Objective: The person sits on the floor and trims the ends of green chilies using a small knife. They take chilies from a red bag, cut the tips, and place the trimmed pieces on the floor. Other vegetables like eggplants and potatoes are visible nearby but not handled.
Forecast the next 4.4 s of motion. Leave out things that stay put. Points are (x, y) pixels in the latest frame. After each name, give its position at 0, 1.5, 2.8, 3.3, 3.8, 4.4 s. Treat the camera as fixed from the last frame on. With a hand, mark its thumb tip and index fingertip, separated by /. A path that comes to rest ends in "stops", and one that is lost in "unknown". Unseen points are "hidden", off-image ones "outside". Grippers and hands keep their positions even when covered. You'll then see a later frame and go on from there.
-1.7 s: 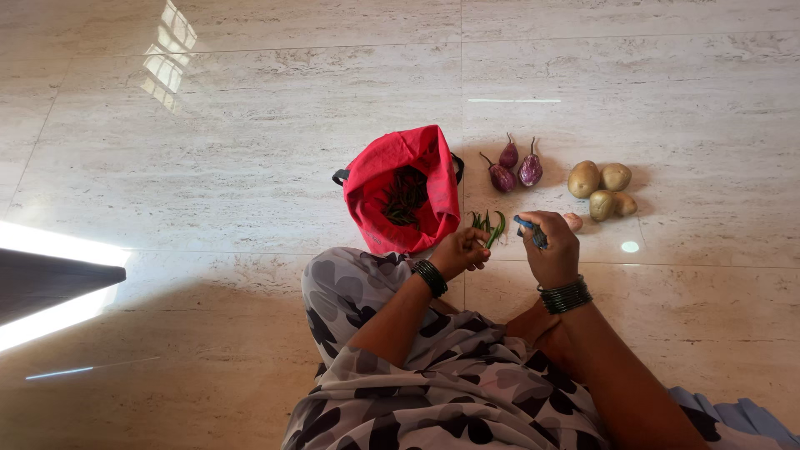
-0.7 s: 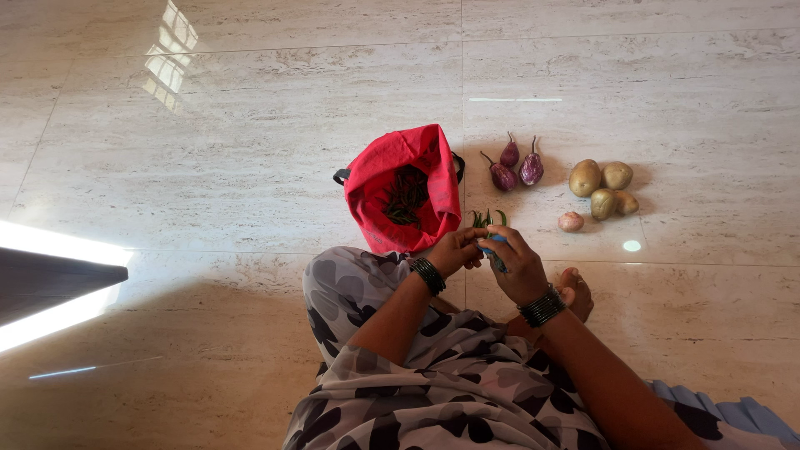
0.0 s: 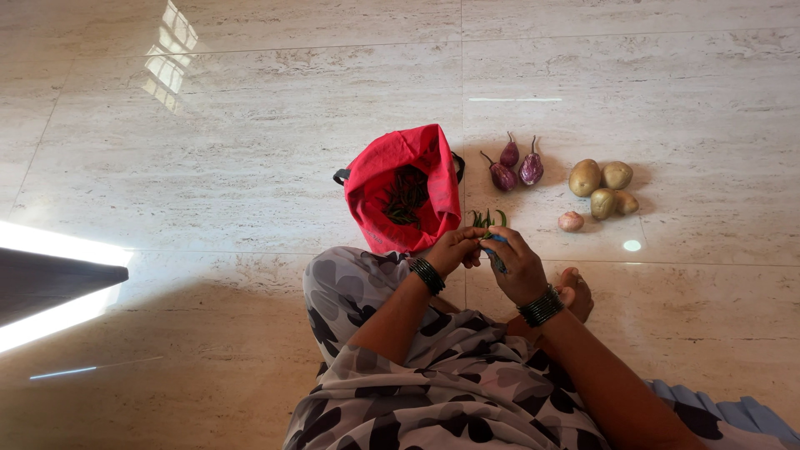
small blue-handled knife: (496, 251) (504, 246) (508, 249) stops
left hand: (476, 240)/(488, 232) (481, 246)/(488, 243) (478, 244)/(481, 240) (479, 243)/(484, 244) (484, 254)/(487, 252) (483, 254)/(486, 238)
right hand: (490, 256)/(485, 241) (503, 247)/(499, 231) (499, 249)/(499, 237) (507, 250)/(500, 237) (504, 254)/(497, 241) (508, 248)/(502, 235)

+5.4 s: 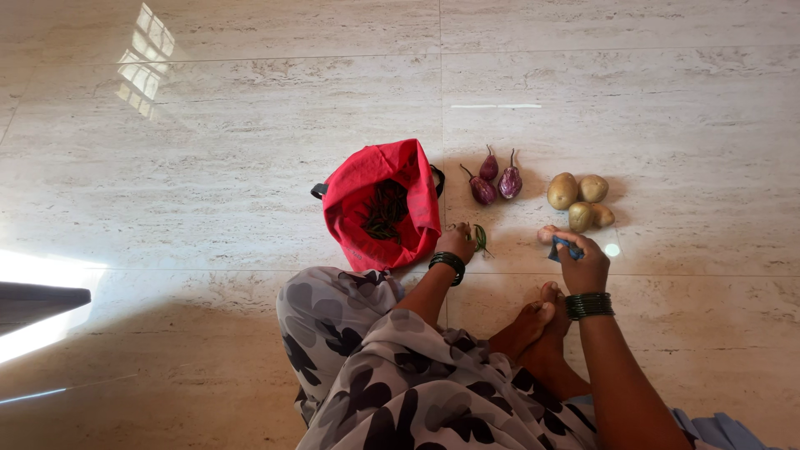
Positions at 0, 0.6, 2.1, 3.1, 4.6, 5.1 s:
small blue-handled knife: (565, 247) (568, 246) (493, 258) (515, 249) (515, 250) (495, 261)
left hand: (474, 241)/(466, 232) (395, 215)/(397, 211) (482, 260)/(489, 245) (480, 262)/(486, 245) (473, 261)/(481, 250) (474, 262)/(480, 255)
right hand: (560, 244)/(559, 234) (563, 243)/(564, 232) (496, 256)/(489, 240) (513, 246)/(507, 233) (512, 249)/(509, 234) (497, 259)/(489, 243)

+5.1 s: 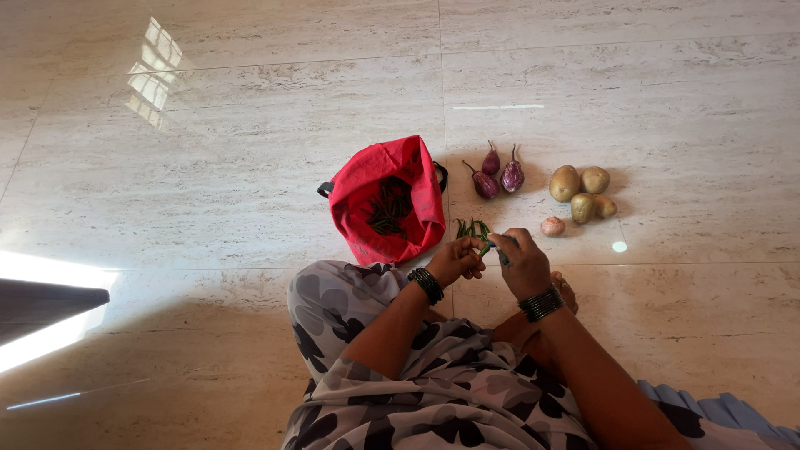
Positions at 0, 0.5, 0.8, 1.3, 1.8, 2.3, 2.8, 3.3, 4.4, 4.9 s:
small blue-handled knife: (499, 252) (487, 262) (508, 246) (493, 257) (490, 258) (514, 243) (510, 246) (496, 259) (510, 247) (514, 249)
right hand: (501, 251)/(492, 235) (486, 259)/(475, 244) (507, 242)/(501, 227) (495, 253)/(484, 237) (489, 253)/(479, 239) (512, 240)/(506, 225) (510, 245)/(502, 231) (495, 259)/(483, 243) (508, 246)/(502, 232) (512, 246)/(506, 234)

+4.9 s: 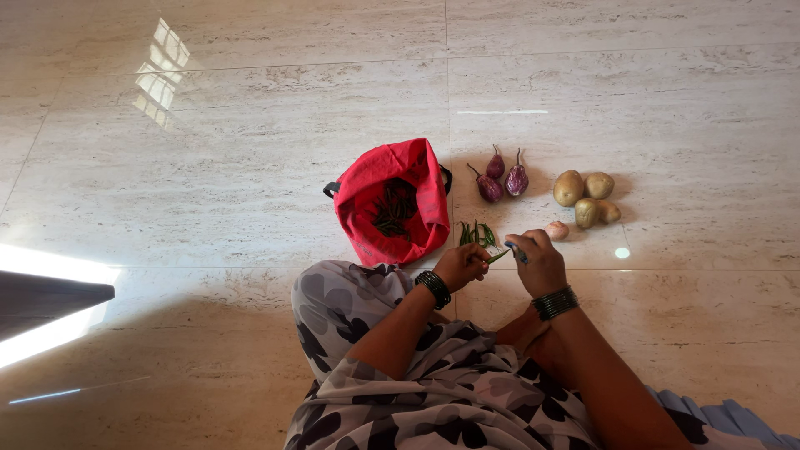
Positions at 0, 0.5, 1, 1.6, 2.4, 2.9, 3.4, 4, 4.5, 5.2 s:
small blue-handled knife: (516, 251) (490, 265) (495, 260) (522, 241) (560, 231) (577, 230) (576, 233) (562, 230) (506, 245) (527, 233)
green chili: (496, 257) (481, 260) (481, 250) (485, 245) (473, 231) hidden hidden hidden hidden hidden
green chili: hidden hidden hidden hidden hidden hidden hidden (420, 195) (490, 241) (497, 246)
left hand: (486, 266)/(486, 262) (481, 264)/(478, 257) (480, 257)/(481, 249) (485, 260)/(484, 245) (479, 245)/(473, 239) (457, 180)/(442, 194) (400, 217)/(398, 213) (420, 207)/(418, 195) (489, 252)/(488, 233) (488, 260)/(496, 237)
right hand: (515, 248)/(509, 236) (490, 264)/(481, 248) (491, 255)/(484, 243) (520, 238)/(514, 226) (559, 230)/(554, 216) (575, 230)/(571, 213) (572, 231)/(568, 214) (555, 226)/(555, 212) (496, 242)/(498, 231) (519, 229)/(517, 217)

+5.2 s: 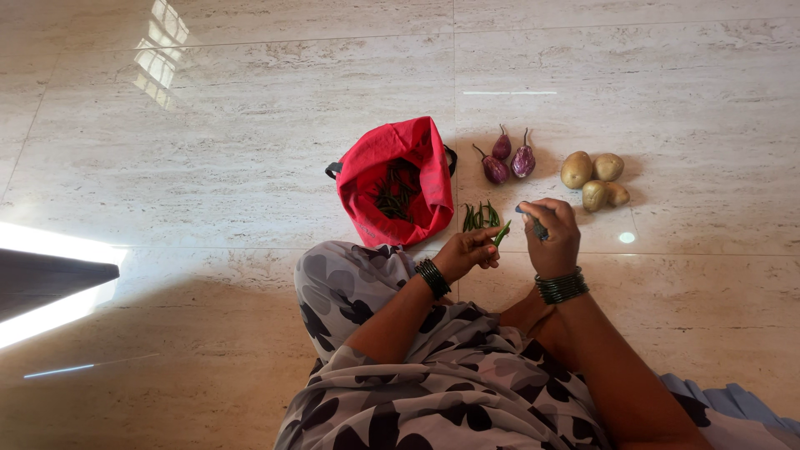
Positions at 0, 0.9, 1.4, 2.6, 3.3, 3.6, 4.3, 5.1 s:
small blue-handled knife: (534, 221) (529, 222) (526, 223) (500, 241) (508, 232) (515, 232) (518, 229) (590, 226)
green chili: (501, 234) (492, 225) (498, 230) (484, 230) (489, 232) (493, 232) (483, 224) (481, 216)
left hand: (492, 248)/(501, 225) (482, 236)/(488, 227) (483, 237)/(489, 234) (477, 232)/(488, 227) (476, 234)/(486, 231) (479, 234)/(491, 232) (479, 238)/(481, 226) (483, 226)/(477, 223)
right hand: (525, 217)/(524, 205) (520, 220)/(517, 208) (516, 222)/(514, 209) (496, 245)/(487, 230) (496, 236)/(496, 219) (506, 232)/(504, 217) (510, 227)/(509, 214) (583, 224)/(587, 211)

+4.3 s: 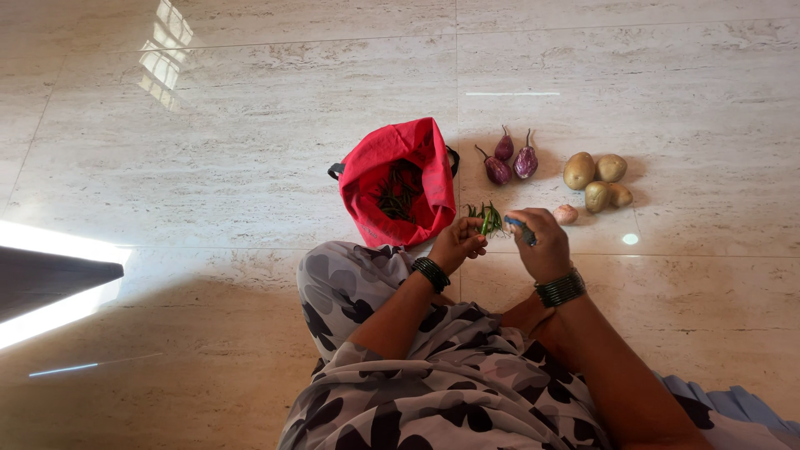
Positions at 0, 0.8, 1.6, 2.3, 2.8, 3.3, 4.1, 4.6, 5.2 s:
small blue-handled knife: (520, 229) (592, 226) (597, 221) (586, 219) (521, 225) (519, 229) (524, 223) (497, 240) (518, 226)
green chili: hidden hidden hidden hidden (477, 204) (499, 234) (501, 228) (484, 227) (495, 221)
left hand: (481, 238)/(483, 225) (485, 226)/(478, 223) (415, 198)/(419, 185) (403, 182)/(404, 180) (473, 215)/(476, 195) (491, 241)/(501, 225) (491, 240)/(497, 229) (487, 231)/(486, 227) (486, 232)/(487, 219)
right hand: (512, 226)/(511, 213) (585, 224)/(589, 211) (591, 220)/(593, 209) (578, 215)/(580, 205) (512, 225)/(512, 210) (511, 231)/(505, 216) (521, 226)/(515, 211) (493, 243)/(485, 228) (514, 226)/(510, 212)

